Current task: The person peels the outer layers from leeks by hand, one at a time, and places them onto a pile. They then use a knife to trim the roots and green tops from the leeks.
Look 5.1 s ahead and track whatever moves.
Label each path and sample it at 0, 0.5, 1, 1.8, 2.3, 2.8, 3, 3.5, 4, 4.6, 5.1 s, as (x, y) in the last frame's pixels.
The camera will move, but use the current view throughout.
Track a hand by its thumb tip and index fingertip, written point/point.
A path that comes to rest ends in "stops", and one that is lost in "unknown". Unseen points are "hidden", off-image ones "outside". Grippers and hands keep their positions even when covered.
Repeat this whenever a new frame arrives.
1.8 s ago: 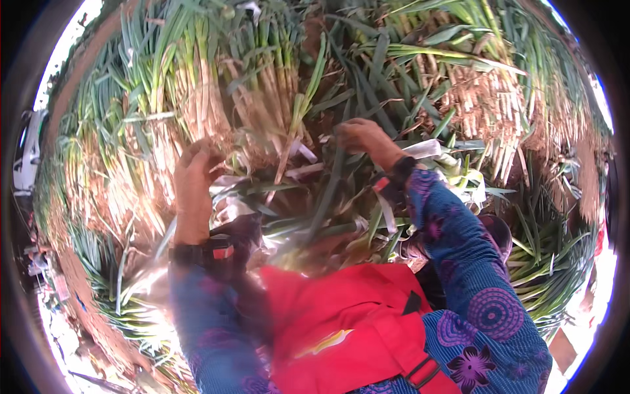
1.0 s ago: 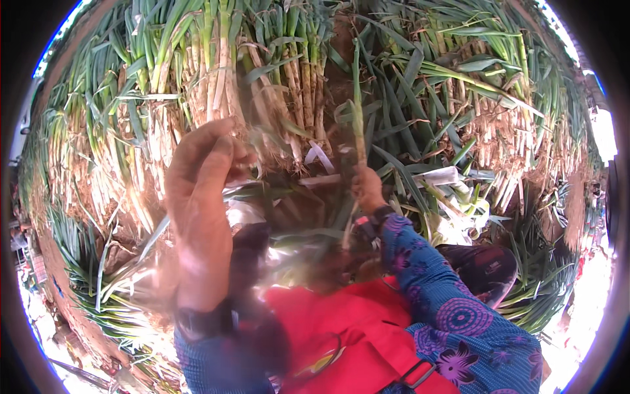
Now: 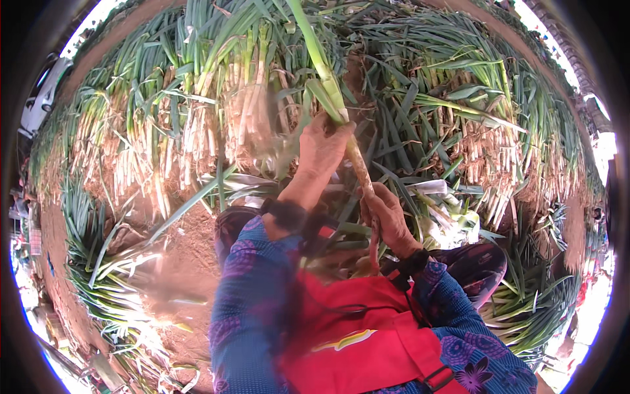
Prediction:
slender leek: (345, 123) (371, 123) (362, 119) (355, 147) (352, 149) (346, 146) (332, 139) (309, 134) (304, 150) (298, 145) (296, 156)
left hand: (352, 124)/(348, 121) (364, 144)/(359, 140) (355, 146)/(346, 139) (356, 150)/(352, 139) (352, 162)/(349, 152) (347, 151)/(347, 141) (337, 145)/(333, 128) (315, 144)/(312, 131) (288, 144)/(286, 124) (285, 129)/(284, 116) (281, 126)/(280, 117)
right hand: (369, 194)/(362, 194) (378, 177)/(372, 182) (388, 192)/(381, 192) (363, 160)/(352, 152) (359, 166)/(348, 157) (354, 162)/(343, 161) (351, 157)/(345, 160) (339, 148)/(332, 145) (373, 158)/(369, 160) (342, 189)/(331, 172) (333, 200)/(328, 191)

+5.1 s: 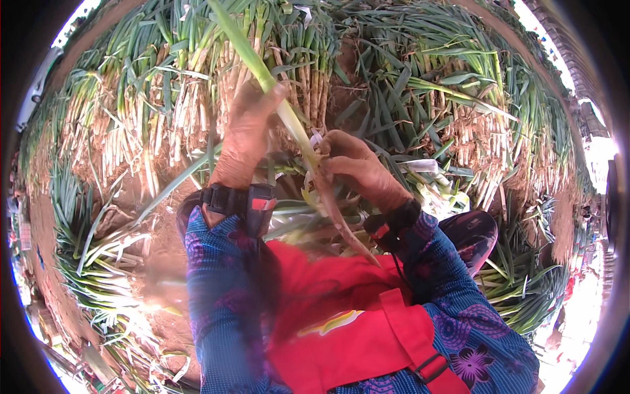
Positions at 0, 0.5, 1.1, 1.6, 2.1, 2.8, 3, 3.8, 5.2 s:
slender leek: (291, 120) (245, 121) (282, 113) (281, 120) (283, 120) (245, 115) (257, 115) (279, 120) (283, 126)
left hand: (280, 87)/(278, 81) (207, 86)/(206, 87) (262, 79)/(255, 84) (267, 83)/(257, 88) (273, 76)/(258, 83) (187, 88)/(185, 96) (215, 84)/(213, 89) (265, 85)/(259, 89) (229, 97)/(226, 102)
right hand: (329, 163)/(323, 154) (438, 142)/(436, 142) (337, 164)/(334, 148) (329, 174)/(331, 168) (324, 163)/(322, 148) (430, 183)/(432, 178) (413, 167)/(413, 162) (327, 150)/(327, 145) (428, 130)/(426, 134)

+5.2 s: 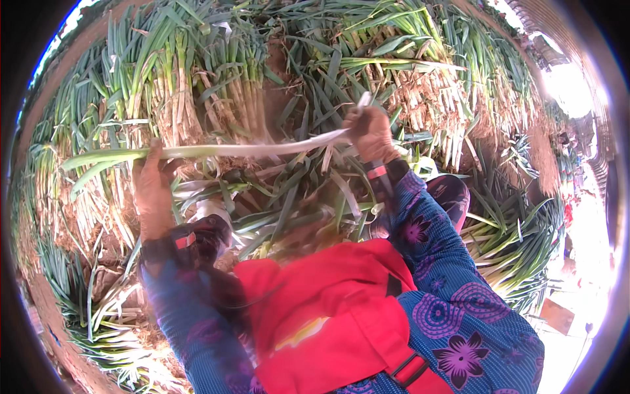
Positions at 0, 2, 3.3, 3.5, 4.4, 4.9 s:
slender leek: (212, 151) (314, 100) hidden hidden hidden hidden
thick leek: hidden hidden hidden hidden (260, 90) (282, 95)
left hand: (154, 141)/(157, 144) (227, 74)/(226, 65) (196, 122)/(195, 110) (176, 115)/(185, 123) (193, 119)/(192, 127) (200, 122)/(204, 122)
right hand: (364, 106)/(364, 111) (325, 132)/(333, 100) (404, 113)/(398, 120) (317, 113)/(313, 121) (268, 99)/(265, 106) (293, 116)/(289, 124)

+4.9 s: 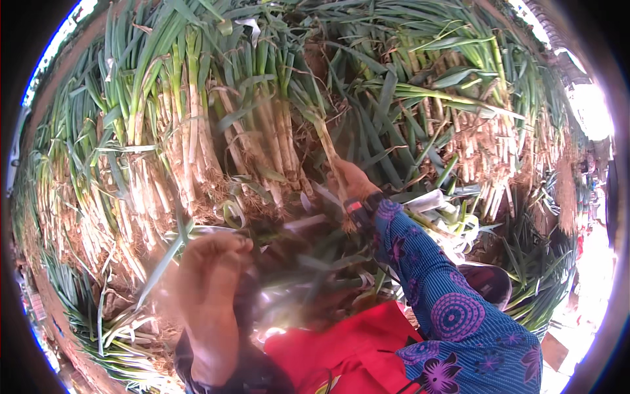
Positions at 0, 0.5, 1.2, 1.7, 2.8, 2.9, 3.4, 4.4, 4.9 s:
thick leek: (321, 128) (417, 212) (444, 231) (407, 214) (403, 219) (407, 213) (436, 214) (282, 253) (219, 257)
left hand: (228, 254)/(233, 246) (343, 248)/(341, 237) (436, 203)/(424, 185) (374, 224)/(355, 187) (394, 191)/(386, 191) (380, 198)/(374, 195) (382, 188)/(386, 197) (245, 208)/(246, 181) (97, 225)/(149, 199)
right hand: (333, 157)/(327, 166) (443, 264)/(424, 266) (453, 303)/(440, 298) (412, 252)/(403, 256) (416, 283)/(407, 284) (420, 269)/(412, 275) (449, 296)/(430, 286) (328, 259)/(324, 249) (348, 262)/(328, 249)

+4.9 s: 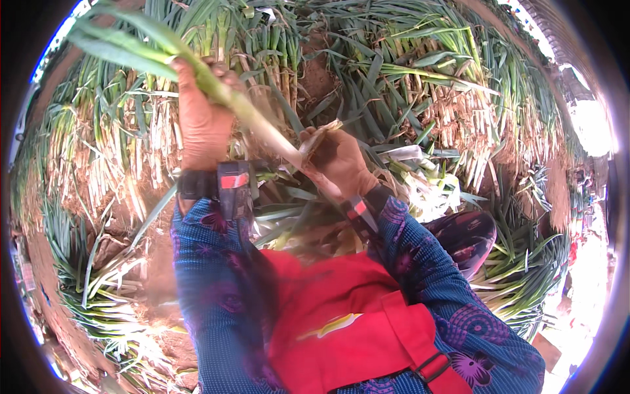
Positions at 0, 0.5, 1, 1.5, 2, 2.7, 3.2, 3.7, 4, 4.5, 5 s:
thick leek: (241, 106) (223, 117) (294, 110) (303, 118) (310, 121) (264, 109) (189, 133) (264, 108) (288, 108) (295, 113) (304, 122)
left hand: (181, 57)/(211, 65) (154, 78)/(180, 80) (278, 72)/(288, 71) (297, 79)/(300, 78) (306, 76)/(328, 86) (210, 54)/(253, 53) (102, 106)/(125, 82) (228, 74)/(241, 71) (253, 78)/(262, 63) (277, 89)/(288, 75) (290, 94)/(296, 77)
right hand: (329, 136)/(315, 134) (445, 168)/(442, 167) (307, 115)/(302, 107) (314, 126)/(308, 115) (325, 132)/(317, 137) (380, 158)/(389, 161) (472, 177)/(467, 179) (301, 151)/(298, 136) (322, 153)/(308, 151) (329, 169)/(322, 160) (337, 180)/(325, 165)

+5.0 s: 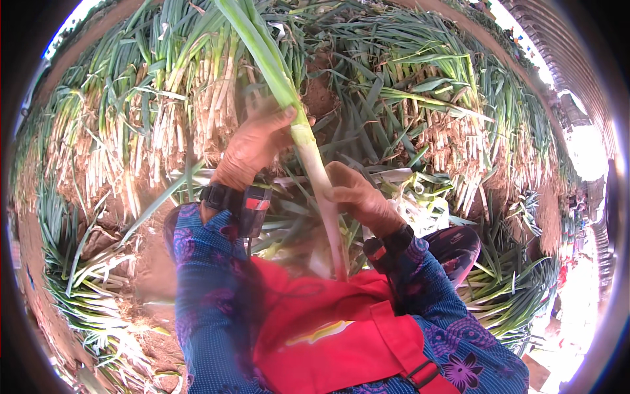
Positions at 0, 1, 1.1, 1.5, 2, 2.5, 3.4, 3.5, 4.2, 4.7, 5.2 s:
thick leek: (303, 136) (243, 122) (238, 125) (214, 133) (254, 134) (250, 145) (240, 131) (233, 133) (223, 131) (193, 141) (223, 141)
left hand: (293, 108)/(300, 93) (207, 78)/(204, 87) (179, 88)/(180, 98) (131, 112)/(143, 111) (231, 111)/(204, 93) (208, 93)/(199, 91) (179, 94)/(179, 90) (157, 97)/(172, 92) (139, 116)/(145, 110) (112, 133)/(119, 128) (146, 84)/(159, 73)
right hand: (330, 192)/(319, 178) (369, 171)/(358, 167) (387, 167)/(379, 164) (472, 190)/(468, 183) (323, 204)/(315, 189) (304, 215)/(300, 206) (374, 180)/(357, 174) (377, 177)/(364, 173) (378, 211)/(359, 189) (450, 186)/(432, 175) (332, 224)/(328, 209)

